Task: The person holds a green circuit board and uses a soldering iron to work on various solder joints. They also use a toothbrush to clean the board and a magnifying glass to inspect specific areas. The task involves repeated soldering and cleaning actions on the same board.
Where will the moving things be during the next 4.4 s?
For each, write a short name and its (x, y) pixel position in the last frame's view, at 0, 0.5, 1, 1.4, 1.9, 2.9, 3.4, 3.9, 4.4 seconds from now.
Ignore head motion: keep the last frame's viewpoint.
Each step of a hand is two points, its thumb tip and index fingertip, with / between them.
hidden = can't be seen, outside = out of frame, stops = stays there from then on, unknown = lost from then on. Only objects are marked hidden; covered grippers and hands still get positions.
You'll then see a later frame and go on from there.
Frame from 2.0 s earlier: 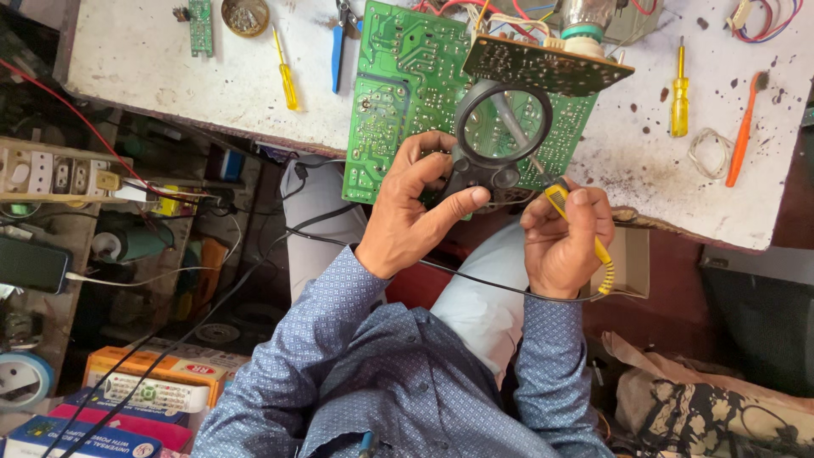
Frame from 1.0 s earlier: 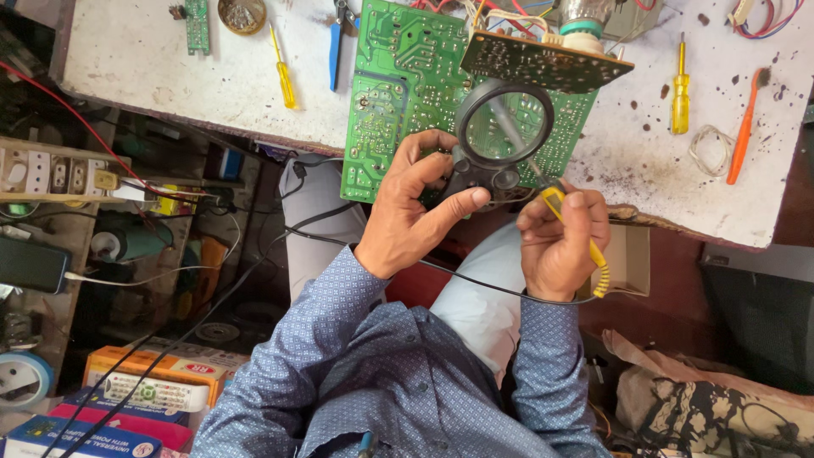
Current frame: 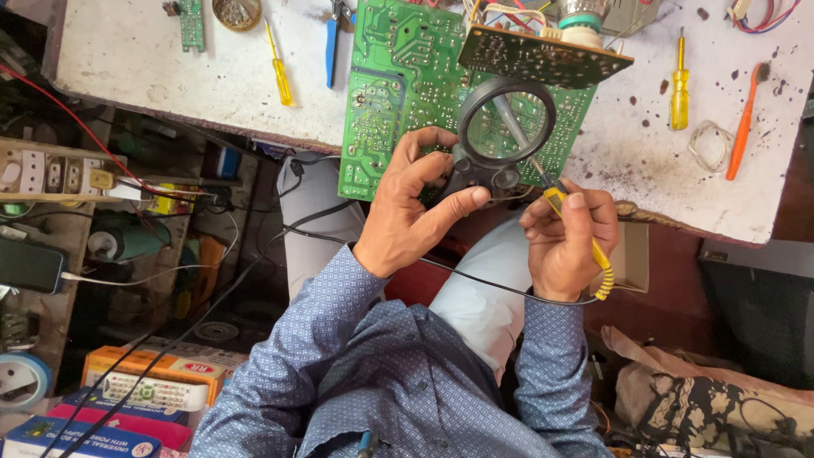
black magnifying glass: (492, 155) (493, 157) (492, 157) (489, 158) (444, 179) (158, 247) (167, 257) (150, 254) (162, 241)
yellow-handled soldering iron: (553, 195) (559, 199) (554, 197) (608, 221) (638, 245) (226, 104) (183, 63) (167, 60) (189, 39)
left hand: (481, 199)/(450, 183) (481, 200)/(455, 181) (482, 200)/(455, 184) (476, 200)/(449, 180) (451, 220)/(444, 196) (186, 266)/(188, 261) (181, 273)/(184, 275) (166, 270)/(175, 281) (182, 257)/(187, 272)
right hand: (579, 199)/(568, 193) (586, 201)/(574, 198) (583, 199)/(570, 197) (638, 230)/(618, 231) (661, 260)/(644, 251) (238, 107)/(236, 93) (182, 49)/(198, 63) (161, 47)/(183, 61) (185, 21)/(206, 42)

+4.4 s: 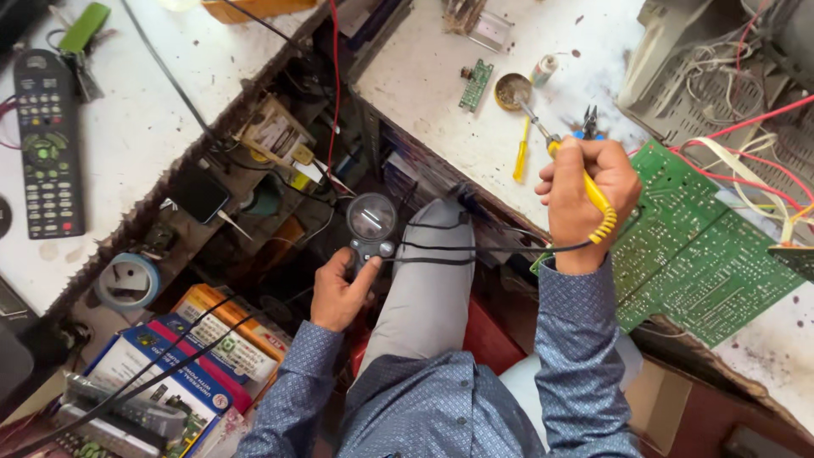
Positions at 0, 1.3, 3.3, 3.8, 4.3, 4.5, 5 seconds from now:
black magnifying glass: (369, 239) (511, 288) outside (609, 89) hidden hidden hidden
yellow-handled soldering iron: (557, 149) outside hidden (726, 415) (734, 434) (725, 437) (681, 351)
left hand: (378, 261)/(369, 272) (498, 308)/(480, 310) (616, 28)/(599, 41) (612, 68)/(618, 64) (520, 224)/(521, 213) (529, 245)/(531, 227) (586, 210)/(598, 184)
right hand: (572, 141)/(566, 157) outside unknown

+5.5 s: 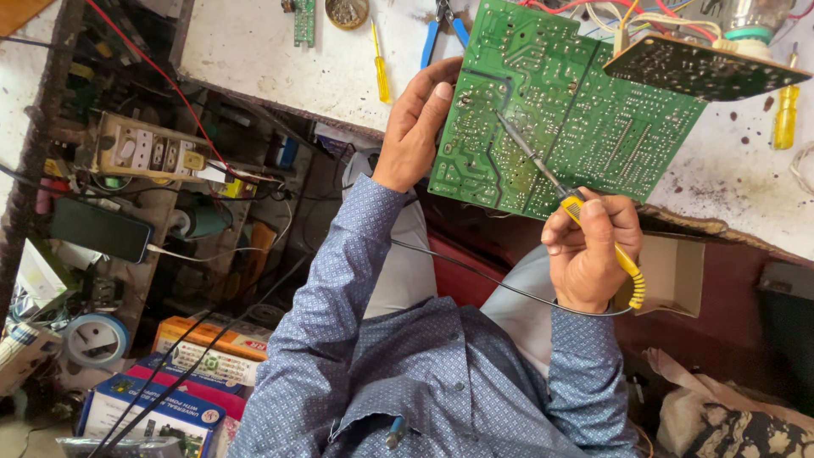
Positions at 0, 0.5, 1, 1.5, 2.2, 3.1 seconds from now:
yellow-handled soldering iron: (571, 204) (565, 201) (553, 206) (546, 209) (552, 212) (558, 237)
large green circuit board: (562, 114) (559, 113) (556, 108) (557, 109) (546, 107) (454, 372)
left hand: (446, 88)/(462, 61) (447, 91)/(464, 66) (444, 87)/(457, 65) (443, 87)/(455, 66) (431, 88)/(443, 65) outside
right hand: (597, 203)/(588, 200) (593, 202)/(580, 202) (578, 206)/(568, 212) (567, 212)/(561, 207) (578, 214)/(566, 207) (583, 246)/(569, 232)

